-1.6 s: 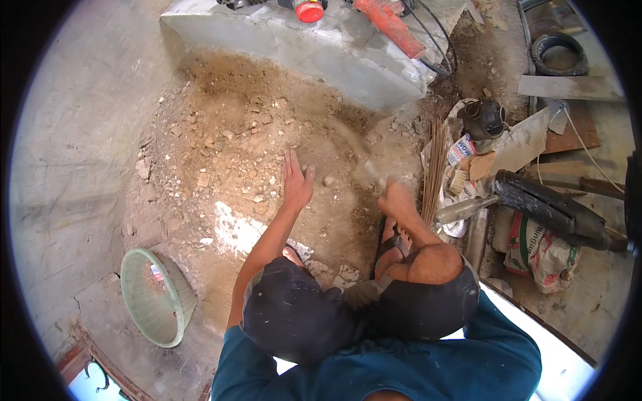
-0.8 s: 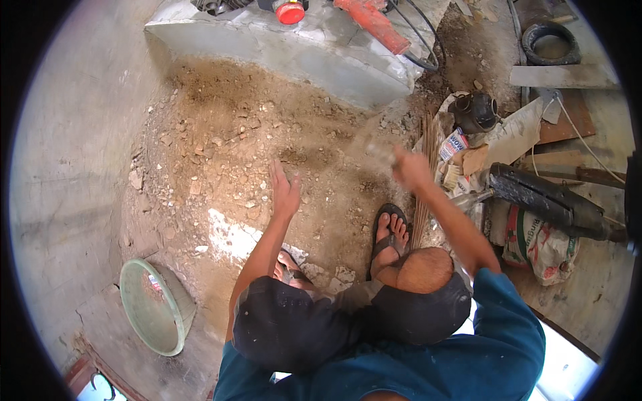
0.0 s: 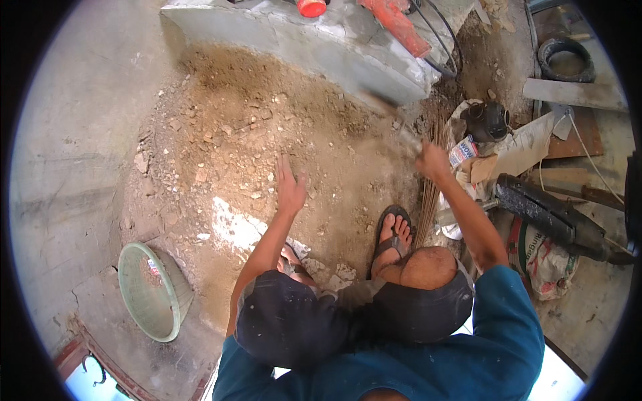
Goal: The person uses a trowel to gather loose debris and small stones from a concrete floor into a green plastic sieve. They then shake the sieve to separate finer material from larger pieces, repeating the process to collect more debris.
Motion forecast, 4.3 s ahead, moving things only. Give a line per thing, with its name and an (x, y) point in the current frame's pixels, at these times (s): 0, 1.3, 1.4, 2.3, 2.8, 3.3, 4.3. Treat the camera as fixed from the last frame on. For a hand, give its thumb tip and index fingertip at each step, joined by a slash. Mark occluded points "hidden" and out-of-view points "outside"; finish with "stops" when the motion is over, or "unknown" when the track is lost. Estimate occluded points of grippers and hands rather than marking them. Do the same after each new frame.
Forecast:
metal trowel: (399, 130) (332, 154) (349, 136) (308, 206) (280, 196) (274, 152) (300, 164)
green plastic sieve: (154, 292) (154, 292) (154, 292) (154, 292) (154, 292) (154, 292) (132, 219)
left hand: (303, 173)/(283, 156) (287, 179)/(261, 165) (272, 177)/(244, 170) (245, 209)/(227, 203) (216, 231)/(211, 229) (190, 276)/(194, 277) (158, 269)/(128, 275)
right hand: (418, 161)/(423, 153) (350, 193)/(353, 181) (351, 185)/(355, 174) (334, 201)/(338, 182) (290, 187)/(300, 167) (295, 171)/(311, 156) (320, 188)/(335, 178)

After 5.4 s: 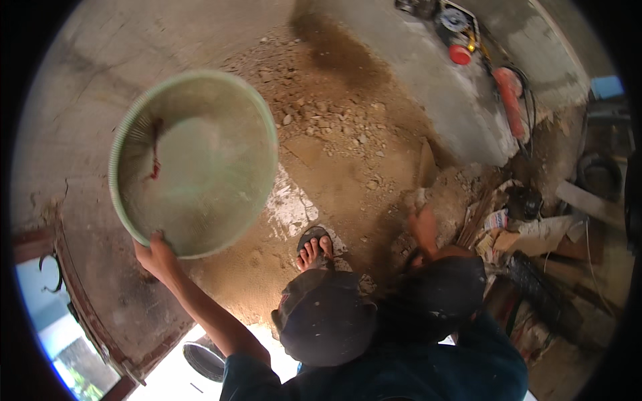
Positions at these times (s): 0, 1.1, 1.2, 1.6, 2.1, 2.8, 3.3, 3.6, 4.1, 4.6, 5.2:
metal trowel: (425, 175) (370, 158) (353, 168) (340, 193) (340, 193) (337, 191) (406, 151) (408, 152) (338, 144) (320, 128) (338, 126)
green plastic sieve: (195, 163) (218, 190) (217, 191) (213, 192) (215, 187) (234, 158) (238, 136) (214, 175) (261, 154) stops
left hand: (153, 233)/(142, 225) (157, 200)/(146, 200) (155, 199)/(146, 198) (150, 196)/(142, 193) (158, 187)/(149, 181) (218, 120)/(205, 105) (193, 106)/(191, 99) (170, 160)/(168, 137) (225, 123)/(216, 115) stops
right hand: (403, 205)/(413, 207) (395, 169)/(398, 163) (379, 176)/(382, 169) (357, 180)/(359, 164) (310, 159)/(293, 155) (373, 210)/(375, 193) (410, 186)/(419, 182) (406, 184)/(413, 182) (339, 156)/(347, 155) (355, 162)/(360, 152) (348, 148)/(353, 138)

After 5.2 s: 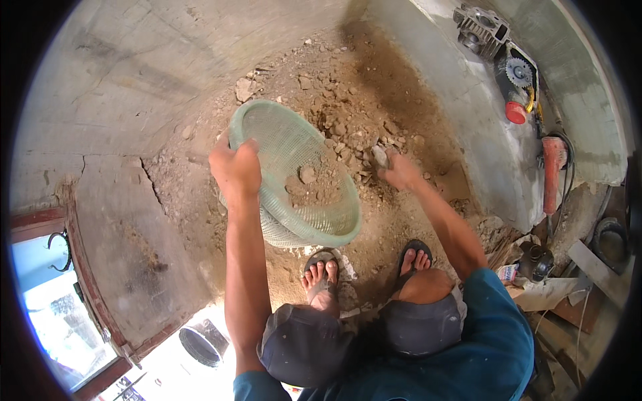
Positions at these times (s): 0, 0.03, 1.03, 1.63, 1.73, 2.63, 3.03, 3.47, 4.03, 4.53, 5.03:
metal trowel: (373, 149) (367, 149) (363, 39) (323, 78) (325, 69) (359, 65) (356, 130) (352, 152) (368, 163) (347, 130) (329, 97)
green plastic sieve: (293, 175) (293, 175) (287, 158) (282, 156) (282, 156) (282, 160) (284, 165) (286, 168) (291, 170) (289, 175) (282, 170)
right hand: (378, 174)/(385, 163) (379, 178)/(385, 166) (373, 63)/(375, 61) (359, 83)/(360, 78) (362, 80)/(363, 74) (380, 91)/(383, 83) (373, 144)/(373, 138) (389, 181)/(388, 164) (371, 185)/(373, 183) (381, 167)/(384, 154) (351, 106)/(352, 100)

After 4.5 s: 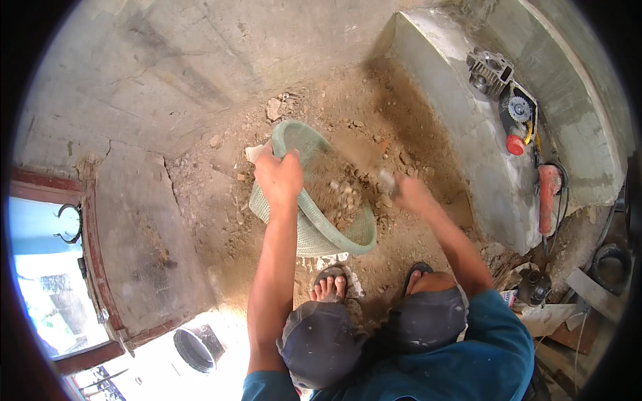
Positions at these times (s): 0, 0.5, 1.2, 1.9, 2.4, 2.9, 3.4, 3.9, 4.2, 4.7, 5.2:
metal trowel: (366, 160) (352, 129) (360, 191) (390, 193) (410, 183) (386, 225) (357, 147) (399, 148) (349, 158) (337, 145) (355, 117)
green plastic sieve: (317, 192) (312, 187) (315, 191) (315, 192) (310, 192) (278, 221) (282, 214) (281, 217) (281, 217) (282, 209) (282, 209)
left hand: (291, 152)/(280, 143) (291, 155)/(276, 142) (293, 152)/(282, 140) (295, 152)/(283, 139) (275, 158)/(262, 145) (210, 238)/(209, 213) (218, 227)/(218, 205) (219, 232)/(216, 211) (221, 236)/(216, 214) (223, 219)/(220, 201) (231, 219)/(224, 199)
right hand: (394, 196)/(398, 185) (370, 138)/(372, 133) (398, 201)/(401, 188) (391, 209)/(399, 202) (424, 225)/(430, 213) (411, 241)/(413, 236) (379, 172)/(385, 167) (402, 179)/(409, 171) (357, 177)/(364, 175) (355, 168)/(362, 157) (362, 143)/(367, 137)

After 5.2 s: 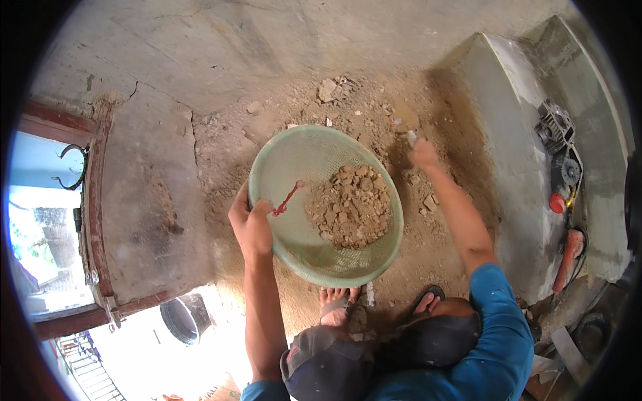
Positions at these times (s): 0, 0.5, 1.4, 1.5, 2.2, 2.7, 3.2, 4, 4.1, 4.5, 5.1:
metal trowel: (407, 122) (381, 147) (438, 169) stops
green plastic sieve: (326, 206) (323, 205) (334, 217) (334, 212) (290, 211) (238, 272) (244, 265) (229, 274) (243, 280) (256, 275) (241, 313)
left hand: (266, 204)/(261, 177) (263, 205)/(258, 179) (281, 196)/(280, 163) (289, 197)/(282, 175) (264, 284)/(267, 279) (222, 324)/(225, 317) (234, 321)/(239, 318) (230, 328)/(226, 315) (237, 329)/(233, 315) (255, 329)/(257, 322) (249, 352)/(245, 344)
right hand: (410, 151)/(415, 146) (386, 165)/(392, 161) (412, 192)/(429, 174) (390, 186)/(402, 172) (363, 192)/(370, 180) (302, 242)/(312, 226) (297, 236)/(298, 226) (289, 234)/(287, 222) (295, 234)/(297, 224) (295, 228)/(294, 219) (286, 259)/(285, 251)

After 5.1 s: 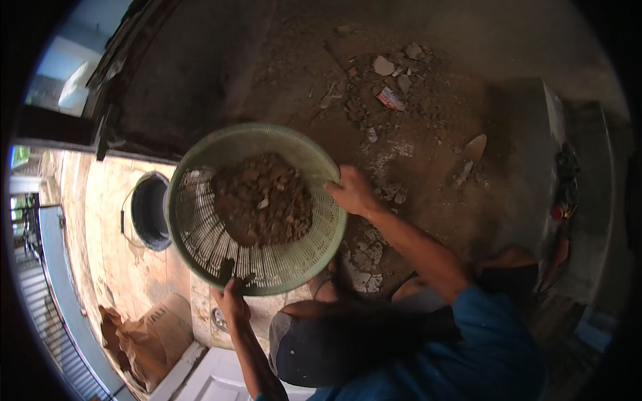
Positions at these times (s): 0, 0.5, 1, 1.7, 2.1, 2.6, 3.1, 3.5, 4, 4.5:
green plastic sieve: (257, 209) (275, 174) (258, 169) (262, 165) (279, 177) (308, 172) (320, 181) (306, 163) (314, 187) (304, 184)
left hand: (243, 264)/(238, 253) (244, 253)/(233, 245) (240, 251)/(234, 239) (254, 248)/(247, 233) (276, 247)/(272, 235) (277, 226)/(279, 222) (272, 214)/(283, 218) (263, 209)/(273, 211) (257, 219)/(270, 221) (262, 228)/(273, 226)
right hand: (340, 162)/(339, 154) (338, 149)/(334, 142) (334, 145)/(332, 136) (344, 130)/(341, 116) (349, 125)/(350, 108) (357, 101)/(362, 74) (376, 140)/(371, 97) (358, 115)/(344, 76) (365, 115)/(349, 83) (347, 116)/(325, 84)

